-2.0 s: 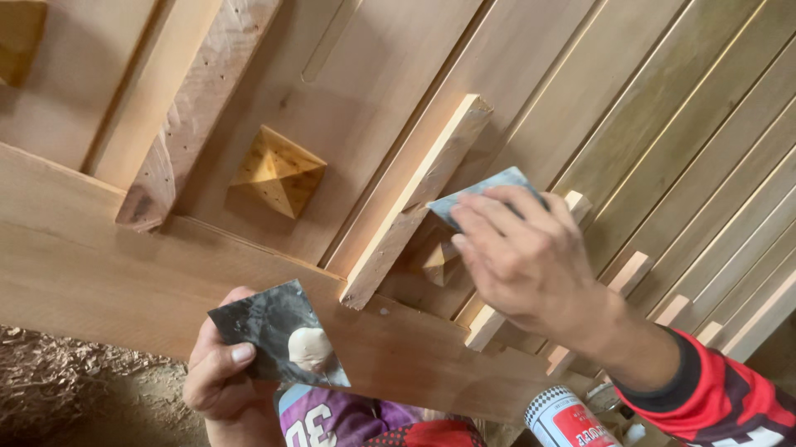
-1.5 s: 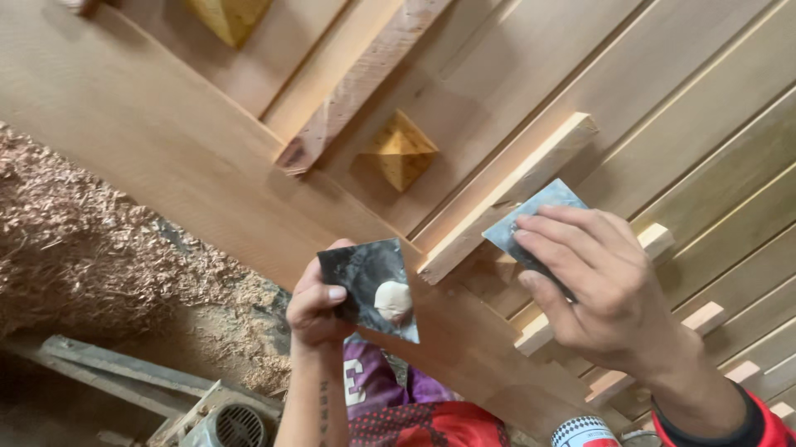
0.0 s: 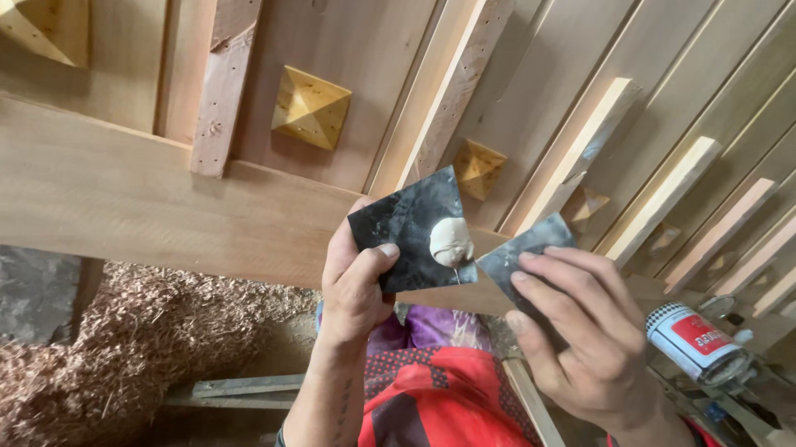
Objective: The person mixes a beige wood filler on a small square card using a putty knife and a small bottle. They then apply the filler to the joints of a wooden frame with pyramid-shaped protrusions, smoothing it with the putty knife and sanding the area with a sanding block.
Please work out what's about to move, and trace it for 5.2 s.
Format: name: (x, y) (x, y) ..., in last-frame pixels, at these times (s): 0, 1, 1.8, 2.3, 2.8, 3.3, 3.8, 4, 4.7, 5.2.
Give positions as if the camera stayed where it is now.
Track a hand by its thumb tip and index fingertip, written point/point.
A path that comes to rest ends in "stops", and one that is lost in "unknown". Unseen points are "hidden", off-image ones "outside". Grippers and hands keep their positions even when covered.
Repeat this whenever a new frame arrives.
dark square metal card with a blob of beige filler: (415, 232) (318, 226) (326, 241) (323, 237) (318, 235) (318, 224) (323, 219) (326, 216) (325, 212) (288, 241)
blue-grey flat metal putty scraper: (532, 271) (518, 179) (509, 172) (529, 177) (512, 174) (526, 148) (514, 162) (512, 157) (529, 165) (448, 139)
left hand: (389, 252)/(399, 210) (281, 237)/(299, 216) (290, 240)/(310, 222) (290, 236)/(306, 222) (284, 237)/(302, 221) (283, 231)/(302, 210) (286, 228)/(305, 198) (288, 228)/(307, 198) (287, 224)/(307, 188) (271, 273)/(276, 239)
right hand: (519, 309)/(527, 280) (514, 197)/(512, 170) (509, 186)/(508, 164) (507, 198)/(507, 175) (500, 200)/(496, 178) (496, 203)/(486, 176) (488, 210)/(477, 182) (485, 209)/(474, 182) (506, 219)/(493, 194) (451, 193)/(430, 178)

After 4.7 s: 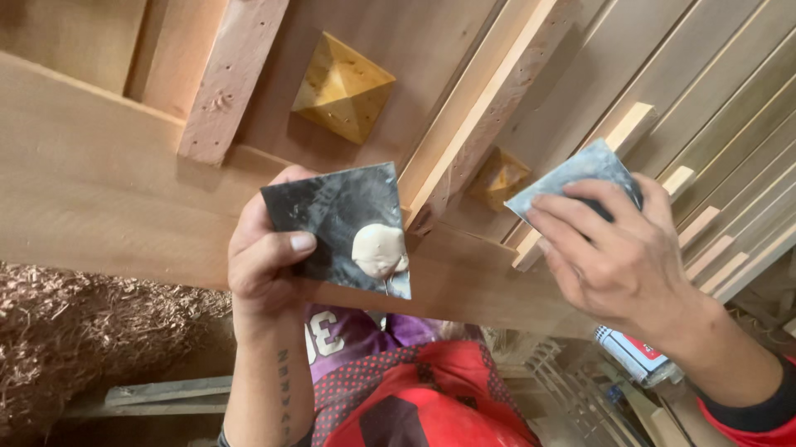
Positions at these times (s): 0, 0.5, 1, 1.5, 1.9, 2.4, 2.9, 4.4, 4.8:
dark square metal card with a blob of beige filler: (341, 228) (288, 265) (345, 308) (351, 313) (350, 309) (349, 312) (359, 297) (360, 195) (481, 104)
blue-grey flat metal putty scraper: (577, 187) (513, 153) (512, 155) (512, 157) (526, 163) (514, 152) (494, 335) (478, 331) (437, 305)
left hand: (292, 244)/(315, 195) (265, 307)/(270, 260) (323, 344)/(320, 298) (328, 346)/(331, 302) (325, 344)/(323, 299) (327, 344)/(322, 294) (334, 344)/(326, 289) (321, 225)/(340, 151) (474, 110)/(497, 58)
right hand: (543, 243)/(532, 215) (500, 215)/(479, 196) (490, 208)/(475, 185) (495, 213)/(477, 184) (508, 221)/(493, 191) (504, 214)/(486, 188) (537, 339)/(473, 291) (523, 329)/(485, 300) (454, 306)/(431, 292)

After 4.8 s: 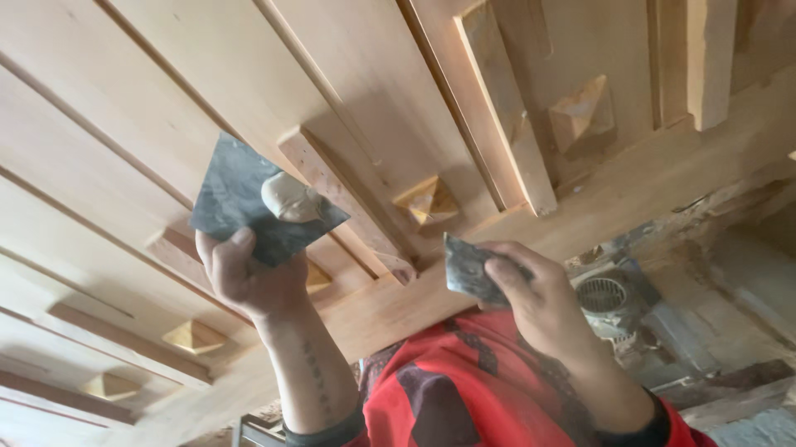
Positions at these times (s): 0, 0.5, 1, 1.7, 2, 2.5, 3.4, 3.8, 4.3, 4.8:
dark square metal card with a blob of beige filler: (264, 202) (237, 213) (233, 241) (239, 255) (238, 258) (253, 250) (250, 256) (310, 265) (238, 403) outside
blue-grey flat metal putty scraper: (476, 269) (477, 232) (481, 217) (478, 223) (475, 231) (475, 227) (464, 223) (421, 301) outside outside
left hand: (239, 245)/(230, 187) (203, 222)/(213, 194) (208, 241)/(221, 231) (215, 248)/(223, 238) (217, 252)/(222, 242) (230, 248)/(245, 221) (219, 256)/(234, 243) (269, 284)/(282, 244) (200, 425)/(213, 373) outside
right hand: (493, 260)/(473, 256) (480, 243)/(481, 214) (486, 248)/(485, 200) (478, 248)/(472, 201) (474, 259)/(466, 210) (478, 250)/(474, 205) (476, 246)/(468, 200) (425, 321)/(420, 272) outside outside

